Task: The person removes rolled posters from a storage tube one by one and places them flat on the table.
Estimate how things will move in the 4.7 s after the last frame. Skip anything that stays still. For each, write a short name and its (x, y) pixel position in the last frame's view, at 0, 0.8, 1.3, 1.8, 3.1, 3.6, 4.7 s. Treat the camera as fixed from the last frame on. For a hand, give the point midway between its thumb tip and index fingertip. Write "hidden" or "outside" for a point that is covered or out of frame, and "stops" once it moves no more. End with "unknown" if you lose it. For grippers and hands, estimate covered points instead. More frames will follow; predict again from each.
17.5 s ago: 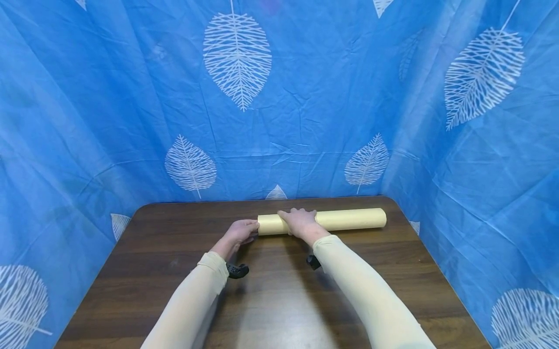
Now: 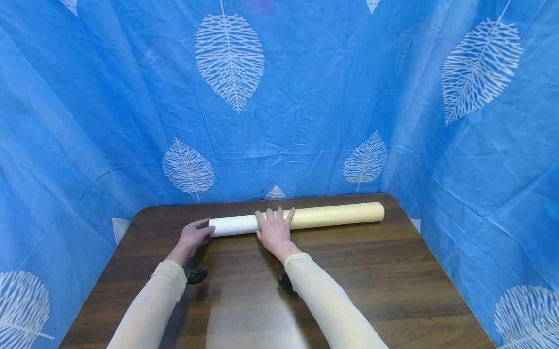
left hand: (211, 224) (209, 223) (207, 224) (204, 224) (200, 225) (198, 227) (189, 227)

